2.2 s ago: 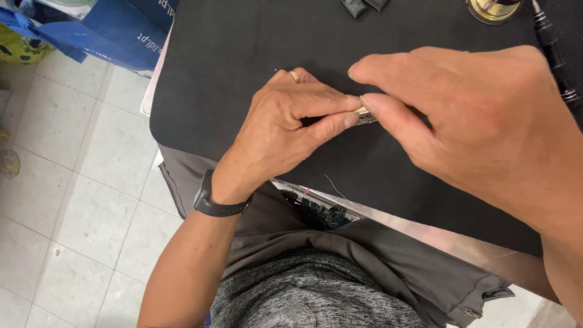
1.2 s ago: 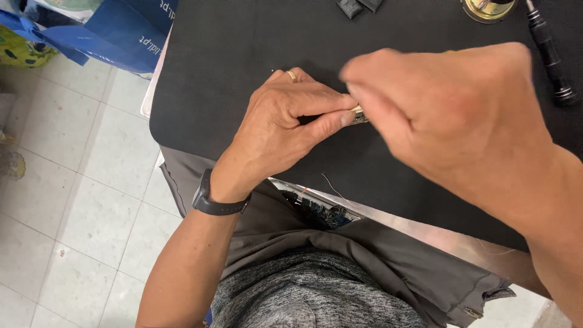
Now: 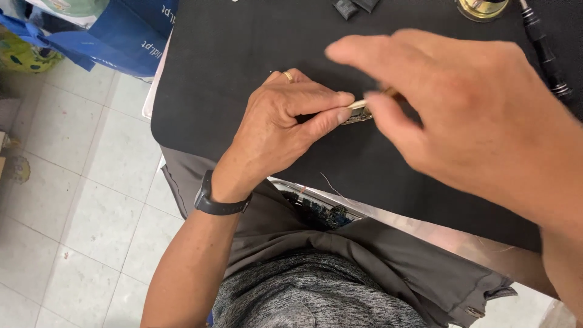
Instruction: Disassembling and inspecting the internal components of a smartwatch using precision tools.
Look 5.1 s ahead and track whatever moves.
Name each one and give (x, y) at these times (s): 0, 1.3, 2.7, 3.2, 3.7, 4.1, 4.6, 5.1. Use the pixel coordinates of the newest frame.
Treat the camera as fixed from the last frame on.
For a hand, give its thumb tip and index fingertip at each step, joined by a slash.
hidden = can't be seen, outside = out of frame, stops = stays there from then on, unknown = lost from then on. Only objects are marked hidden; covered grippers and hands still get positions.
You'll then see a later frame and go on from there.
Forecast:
open gold smartwatch case: (358, 112) (357, 102) (356, 99) (356, 99) (356, 99) (361, 116) (355, 119) (355, 118)
gold-handled precision pry blade: (392, 92) (437, 60) hidden hidden (465, 93) (442, 88) (442, 79) (434, 80)
left hand: (348, 111)/(355, 105) (343, 101)/(348, 80) outside outside (351, 122)/(340, 78) (341, 125)/(347, 102) (337, 119)/(344, 105) (336, 126)/(344, 111)
right hand: (386, 91)/(342, 51) (430, 40)/outside unknown

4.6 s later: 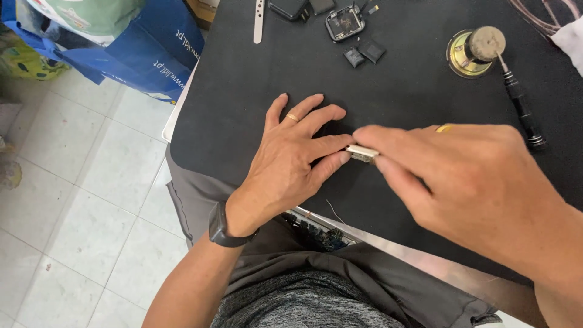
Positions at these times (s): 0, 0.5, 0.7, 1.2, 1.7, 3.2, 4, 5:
gold-handled precision pry blade: (442, 130) (436, 130) (435, 131) (438, 130) (430, 127) hidden hidden (407, 106)
left hand: (346, 152)/(353, 140) (344, 157)/(352, 145) (345, 158)/(351, 147) (345, 159)/(352, 148) (346, 156)/(352, 142) (348, 151)/(356, 152) (349, 149)/(357, 144) (349, 152)/(357, 149)
right hand: (388, 147)/(366, 140) (377, 150)/(359, 133) (377, 150)/(359, 131) (377, 149)/(372, 137) (363, 143)/(365, 130) (357, 141)/(355, 123) (370, 142)/(338, 121) (354, 138)/(334, 127)

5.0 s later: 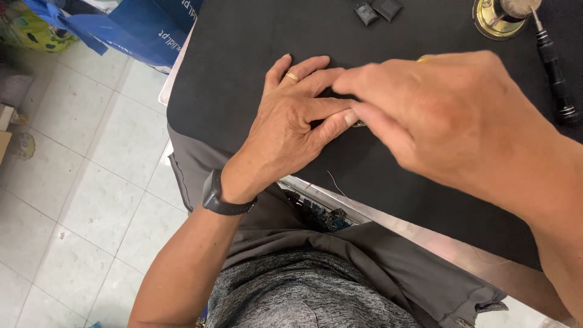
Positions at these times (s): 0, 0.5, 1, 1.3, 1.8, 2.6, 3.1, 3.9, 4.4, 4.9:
open gold smartwatch case: (359, 122) (369, 116) (365, 117) (366, 116) (367, 117) (360, 121) (361, 120) (364, 117) stops
gold-handled precision pry blade: (424, 59) (431, 59) (439, 58) (440, 60) (439, 61) hidden hidden hidden hidden hidden
right hand: (361, 98)/(340, 85) (404, 80)/(356, 70) (388, 86)/(352, 80) (391, 84)/(352, 82) (391, 89)/(353, 82) (373, 92)/(323, 77) (360, 89)/(329, 73) (373, 99)/(320, 77) (375, 122)/(344, 78) (379, 107)/(353, 103)

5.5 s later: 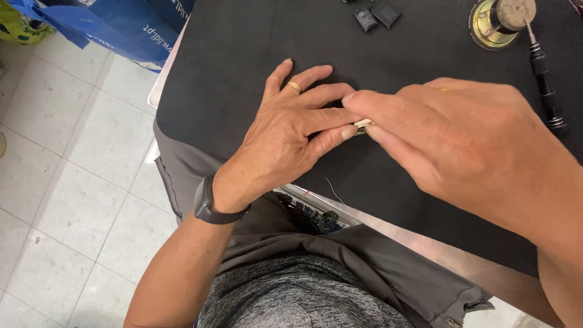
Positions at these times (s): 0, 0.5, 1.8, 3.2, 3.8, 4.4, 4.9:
left hand: (351, 130)/(364, 122) (352, 131)/(366, 116) (352, 128)/(367, 115) (354, 126)/(365, 112) (351, 120)/(359, 113) (347, 117)/(357, 107) (346, 118)/(351, 114)
right hand: (376, 118)/(359, 106) (378, 112)/(353, 97) (377, 118)/(334, 96) (392, 105)/(354, 94) (373, 103)/(354, 83) (404, 118)/(376, 91) (417, 122)/(388, 103)

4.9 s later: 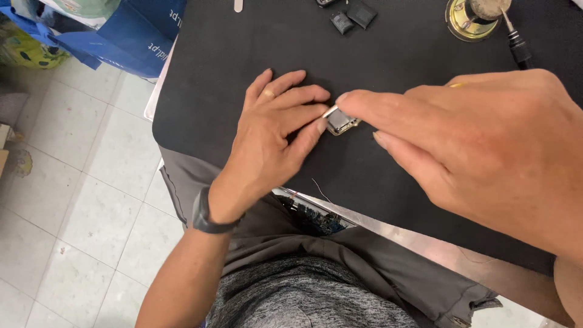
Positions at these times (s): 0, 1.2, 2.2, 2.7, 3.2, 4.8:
open gold smartwatch case: (340, 120) (330, 126) stops
gold-handled precision pry blade: hidden (409, 118) (426, 111) (467, 166) (486, 192) hidden
left hand: (323, 122)/(330, 117) (330, 151)/(321, 93) (244, 108)/(245, 83) (254, 80)/(251, 73) (251, 72)/(245, 98) (252, 101)/(263, 80)
right hand: (385, 122)/(354, 105) (395, 112)/(365, 85) (401, 115)/(380, 81) unknown

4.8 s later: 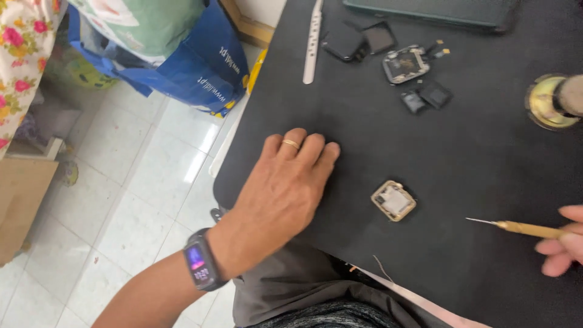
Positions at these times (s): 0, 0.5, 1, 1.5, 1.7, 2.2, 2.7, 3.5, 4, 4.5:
gold-handled precision pry blade: hidden (532, 232) (536, 232) (538, 229) (539, 231) (545, 234) (545, 235) (539, 229) (547, 227) (573, 245)
left hand: (321, 169)/(331, 146) (313, 153)/(304, 173) (330, 137)/(319, 152) (538, 100)/(513, 118) outside/(568, 86) (553, 49)/(523, 71) outside unknown

